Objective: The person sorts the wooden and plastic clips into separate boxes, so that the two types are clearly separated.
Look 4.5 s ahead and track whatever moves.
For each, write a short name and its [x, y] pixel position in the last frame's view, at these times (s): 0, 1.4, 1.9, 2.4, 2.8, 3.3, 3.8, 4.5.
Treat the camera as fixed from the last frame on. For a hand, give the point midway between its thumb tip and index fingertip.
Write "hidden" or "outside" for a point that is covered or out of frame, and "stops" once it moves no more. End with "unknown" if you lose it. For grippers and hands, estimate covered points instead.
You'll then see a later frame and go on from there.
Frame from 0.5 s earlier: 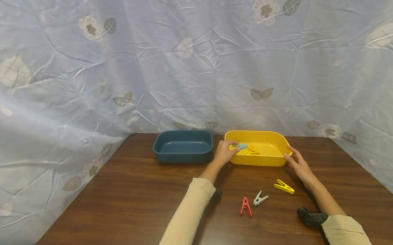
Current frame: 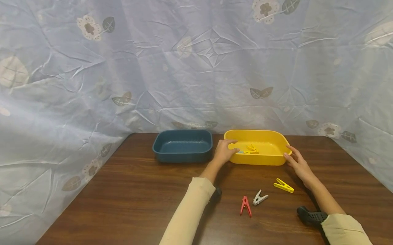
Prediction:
red plastic clip: [246, 205] [246, 205] [246, 205] [247, 205] [247, 200] [247, 201] [247, 199] [247, 184]
left hand: [237, 145] [246, 171] [247, 195] [245, 199] [246, 199] [245, 200] [245, 197] [245, 183]

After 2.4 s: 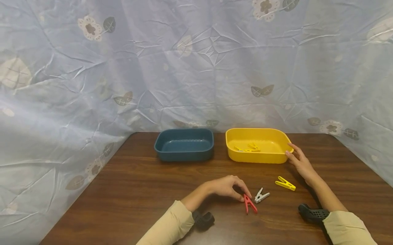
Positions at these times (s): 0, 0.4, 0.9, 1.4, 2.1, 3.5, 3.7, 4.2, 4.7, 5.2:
red plastic clip: [249, 203] [248, 198] [249, 198] [249, 197] [249, 182] [242, 142] stops
left hand: [247, 197] [247, 197] [247, 197] [246, 194] [246, 181] [242, 142] stops

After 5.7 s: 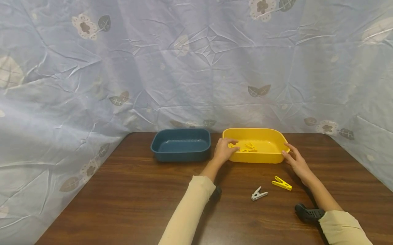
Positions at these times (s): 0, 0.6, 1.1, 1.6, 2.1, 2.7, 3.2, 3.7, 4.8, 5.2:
white plastic clip: [258, 195] [258, 195] [258, 195] [258, 195] [258, 195] [255, 191] [255, 191] [256, 190] [252, 175] [246, 165]
left hand: [238, 145] [241, 145] [247, 155] [255, 173] [259, 188] [256, 190] [257, 191] [257, 189] [253, 175] [248, 164]

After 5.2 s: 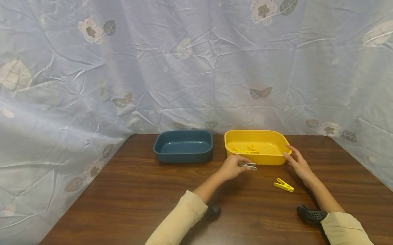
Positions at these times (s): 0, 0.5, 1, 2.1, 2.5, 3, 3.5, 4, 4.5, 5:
white plastic clip: [248, 166] [245, 152] [241, 145] [240, 147] stops
left hand: [250, 165] [247, 152] [243, 144] [242, 146] [242, 145] [246, 145] [270, 157] [278, 169] [279, 180] [277, 182]

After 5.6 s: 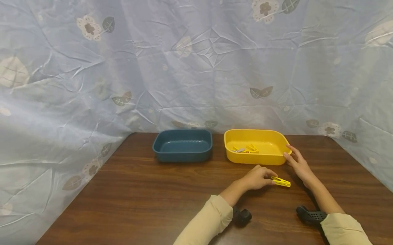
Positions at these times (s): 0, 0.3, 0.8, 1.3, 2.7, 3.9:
yellow plastic clip: [281, 182] [281, 178] [277, 168] [266, 154] [241, 146] [241, 145]
left hand: [275, 180] [276, 176] [271, 166] [262, 153] [239, 145] [238, 145]

